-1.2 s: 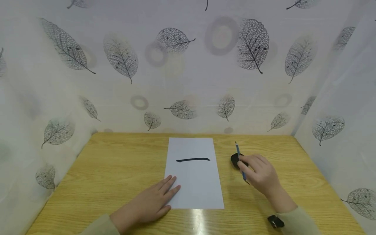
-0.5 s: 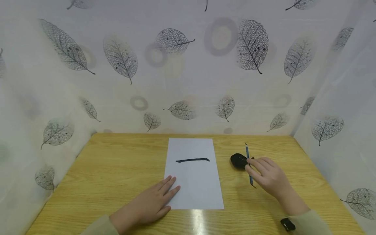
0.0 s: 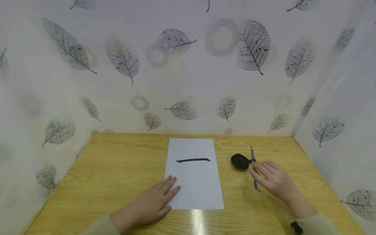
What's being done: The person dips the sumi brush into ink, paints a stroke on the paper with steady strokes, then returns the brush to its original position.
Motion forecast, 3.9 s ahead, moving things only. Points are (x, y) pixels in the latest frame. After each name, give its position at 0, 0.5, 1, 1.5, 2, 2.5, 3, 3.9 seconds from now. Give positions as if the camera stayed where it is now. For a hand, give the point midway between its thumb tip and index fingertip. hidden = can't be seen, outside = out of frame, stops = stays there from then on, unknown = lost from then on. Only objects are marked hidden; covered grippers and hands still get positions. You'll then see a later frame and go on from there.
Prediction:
right hand: (254, 169) (256, 174) (253, 176) (253, 176) (251, 177) (252, 181) (252, 182) (255, 182)

